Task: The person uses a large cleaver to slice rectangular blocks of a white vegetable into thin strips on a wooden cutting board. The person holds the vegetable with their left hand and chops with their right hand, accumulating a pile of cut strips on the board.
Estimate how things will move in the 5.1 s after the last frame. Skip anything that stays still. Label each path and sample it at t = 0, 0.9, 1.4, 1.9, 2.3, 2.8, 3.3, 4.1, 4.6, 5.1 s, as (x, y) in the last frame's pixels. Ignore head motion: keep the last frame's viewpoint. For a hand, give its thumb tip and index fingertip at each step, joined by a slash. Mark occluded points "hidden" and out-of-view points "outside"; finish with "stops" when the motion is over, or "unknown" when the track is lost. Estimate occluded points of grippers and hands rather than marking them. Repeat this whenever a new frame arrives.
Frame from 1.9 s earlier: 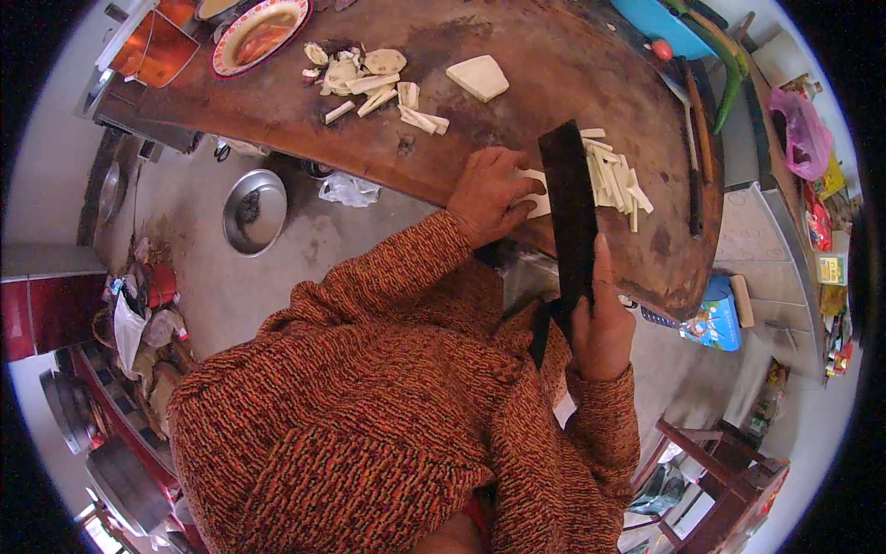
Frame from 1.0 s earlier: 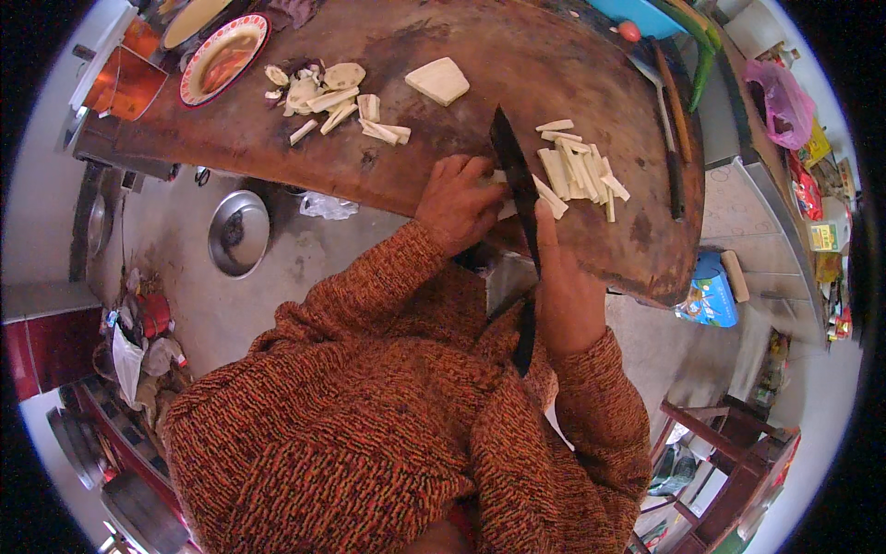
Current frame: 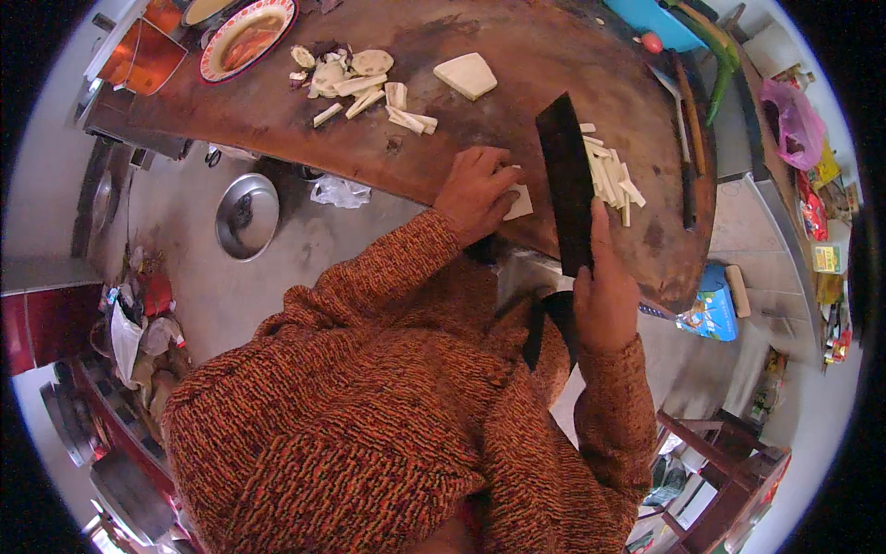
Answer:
large dark cleaver: (568, 183) (550, 181) (529, 171) (521, 187) (532, 171) (602, 144) (598, 184) (557, 206) (580, 225) (613, 262)
white vegetable slab: (516, 198) (511, 197) (511, 202) (508, 207) (503, 206) (542, 198) hidden hidden hidden hidden
pile of white vegetable strips: (609, 175) (609, 175) (609, 175) (609, 175) (609, 175) (609, 175) (629, 182) (595, 168) stops
left hand: (510, 197)/(518, 179) (505, 193)/(508, 174) (503, 192)/(508, 176) (493, 196)/(501, 184) (493, 197)/(498, 182) (534, 202)/(544, 186) (589, 224)/(598, 210) (496, 90)/(488, 66) (584, 192)/(600, 172) (479, 105)/(465, 62)
right hand: (590, 273)/(597, 202) (581, 277)/(583, 201) (570, 257)/(562, 182) (561, 278)/(554, 204) (557, 248)/(578, 179) (610, 236)/(630, 190) (637, 254)/(640, 234) (624, 267)/(623, 250) (620, 261)/(619, 245) (621, 282)/(626, 255)

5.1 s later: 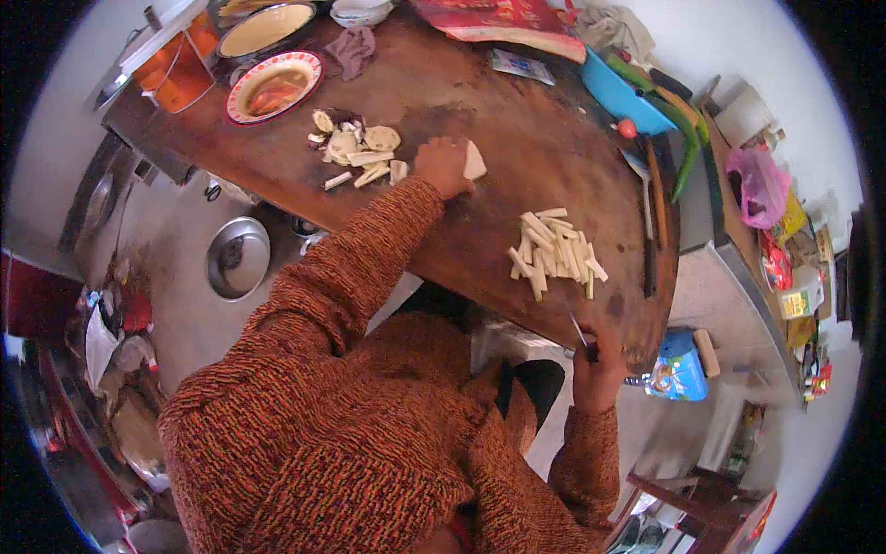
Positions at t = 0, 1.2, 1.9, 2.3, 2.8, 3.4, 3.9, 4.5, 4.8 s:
large dark cleaver: (577, 330) (551, 258) (525, 256) (518, 258) (512, 244) (510, 254) (527, 232) (505, 237) (524, 225)
white vegetable slab: (469, 161) (486, 259) stops
left hand: (471, 187)/(463, 146) (486, 286)/(489, 234) (487, 283)/(488, 243) (489, 285)/(496, 255) (489, 286)/(497, 256) (484, 283)/(494, 254) (488, 279)/(493, 254) (482, 276)/(489, 259) (482, 270)/(487, 255)
right hand: (584, 347)/(589, 322) (552, 330)/(579, 281) (542, 340)/(560, 278) (542, 340)/(549, 275) (531, 328)/(537, 264) (536, 337)/(538, 273) (543, 315)/(558, 249) (529, 316)/(534, 255) (544, 317)/(554, 248)

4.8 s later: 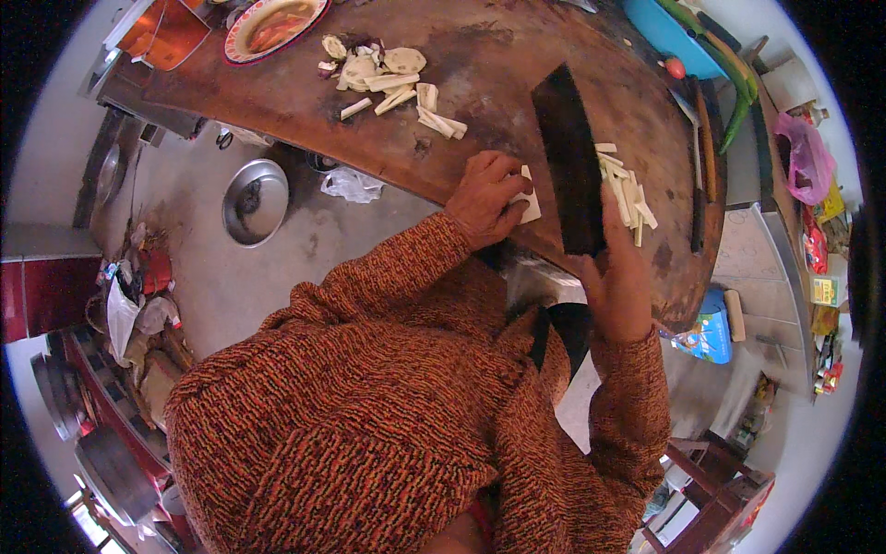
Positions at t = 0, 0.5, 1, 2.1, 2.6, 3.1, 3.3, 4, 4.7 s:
large dark cleaver: (572, 159) (540, 169) (544, 165) (531, 168) (553, 138) (526, 167) (508, 147) (595, 171) (588, 207)
white vegetable slab: (527, 195) (527, 208) (523, 199) (518, 207) (515, 199) (514, 212) (510, 209) hidden hidden
left hand: (522, 207)/(528, 190) (519, 209)/(525, 192) (513, 202)/(518, 188) (507, 204)/(512, 186) (507, 195)/(509, 181) (498, 201)/(508, 186) (495, 201)/(504, 184) (534, 191)/(535, 173) (601, 233)/(616, 210)
right hand: (591, 265)/(607, 188) (572, 265)/(575, 191) (578, 262)/(584, 185) (566, 264)/(569, 187) (575, 230)/(590, 157) (564, 258)/(561, 182) (543, 236)/(545, 169) (659, 243)/(663, 215) (636, 259)/(638, 256)

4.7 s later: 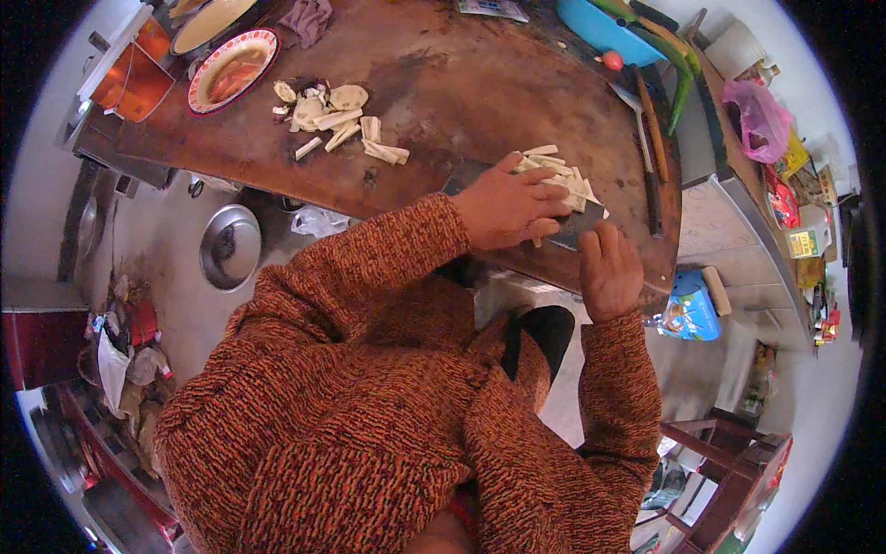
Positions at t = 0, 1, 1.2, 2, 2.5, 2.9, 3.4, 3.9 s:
large dark cleaver: (533, 208) (640, 212) (634, 220) (636, 208) (614, 222) (588, 205) (483, 200) (473, 182)
pile of white vegetable strips: (559, 183) (533, 183) stops
pair of thin white vegetable strips: hidden (509, 150) (509, 150) (513, 147) (521, 166) (482, 168) (443, 195) (430, 192)
left hand: (550, 230)/(562, 206) (490, 209)/(488, 170) (488, 212)/(488, 171) (512, 175)/(504, 144) (517, 177)/(513, 162) (479, 177)/(475, 164) (438, 204)/(437, 194) (430, 202)/(426, 191)
right hand: (588, 249)/(589, 245) (630, 284)/(651, 256) (633, 283)/(652, 253) (629, 279)/(645, 252) (609, 296)/(622, 276) (590, 291)/(608, 259) (531, 287)/(527, 232) (524, 259)/(528, 202)

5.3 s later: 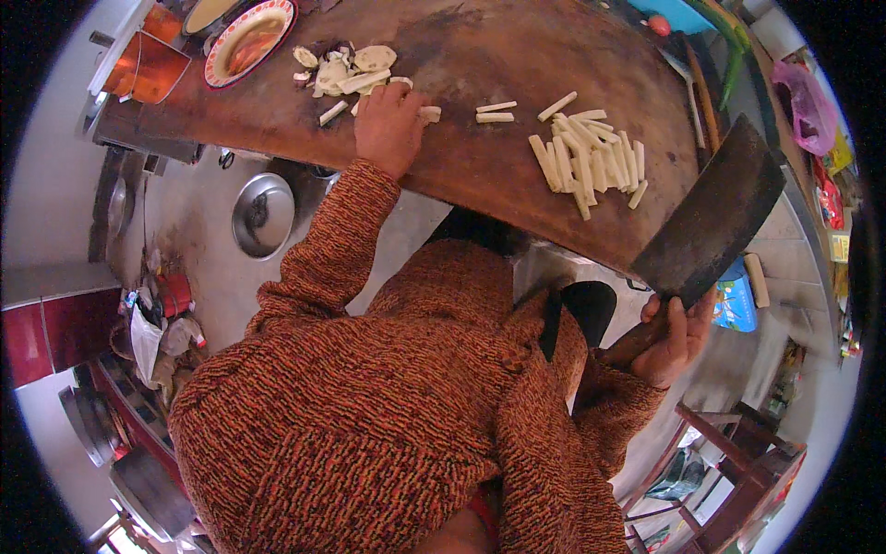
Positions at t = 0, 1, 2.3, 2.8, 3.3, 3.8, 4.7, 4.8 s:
large dark cleaver: (713, 212) (641, 190) (553, 205) (612, 207) (668, 226) (669, 232) (630, 224) (629, 223)
white vegetable strip: (558, 105) (535, 112) (483, 164) (476, 125) stops
white vegetable strip: (543, 162) (543, 162) (543, 162) (543, 162) (543, 162) (549, 172) (527, 188) (525, 188)
left hand: (431, 117)/(424, 104) (513, 126)/(504, 115) (478, 176)/(476, 158) (527, 175)/(518, 157) (436, 138)/(433, 124) (535, 168)/(548, 151) (509, 190)/(511, 178) (508, 195)/(511, 177)
right hand: (677, 299)/(705, 268) (620, 292)/(661, 247) (572, 296)/(601, 232) (602, 307)/(646, 253) (645, 320)/(690, 280) (639, 327)/(692, 286) (615, 314)/(662, 271) (614, 313)/(661, 270)

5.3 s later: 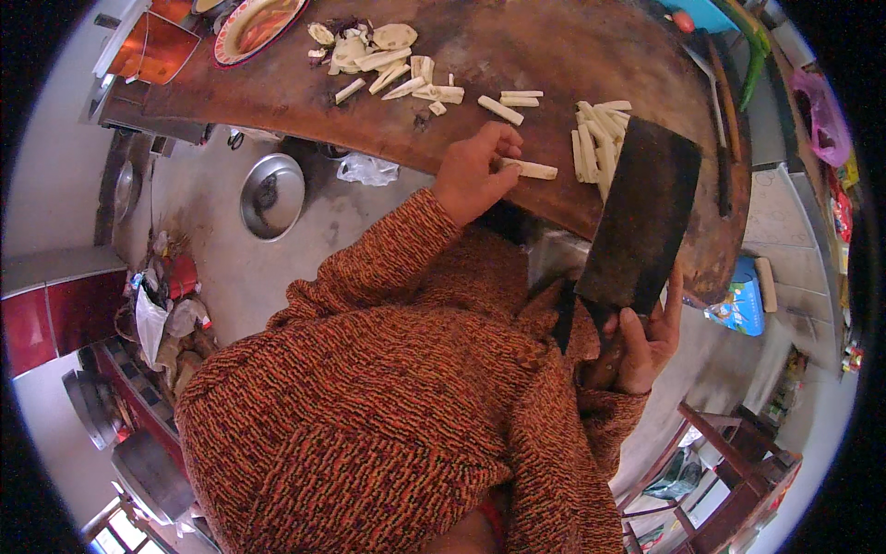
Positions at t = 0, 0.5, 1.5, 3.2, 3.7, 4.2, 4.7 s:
large dark cleaver: (642, 216) (592, 214) (627, 206) (706, 244) (708, 255) (688, 247) (664, 233)
white vegetable strip: (530, 169) (530, 167) (516, 151) (512, 126) stops
white vegetable strip: hidden hidden hidden (588, 165) (588, 165) (590, 170) (580, 184)
left hand: (516, 166)/(514, 143) (514, 165)/(512, 149) (501, 149)/(500, 137) (510, 167)/(510, 154) (576, 160)/(590, 151) (569, 162)/(579, 151) (557, 183)/(563, 169)
right hand: (627, 308)/(673, 264) (594, 311)/(626, 250) (610, 308)/(656, 255) (666, 321)/(713, 294) (668, 330)/(715, 303) (655, 322)/(699, 293) (638, 324)/(682, 282)

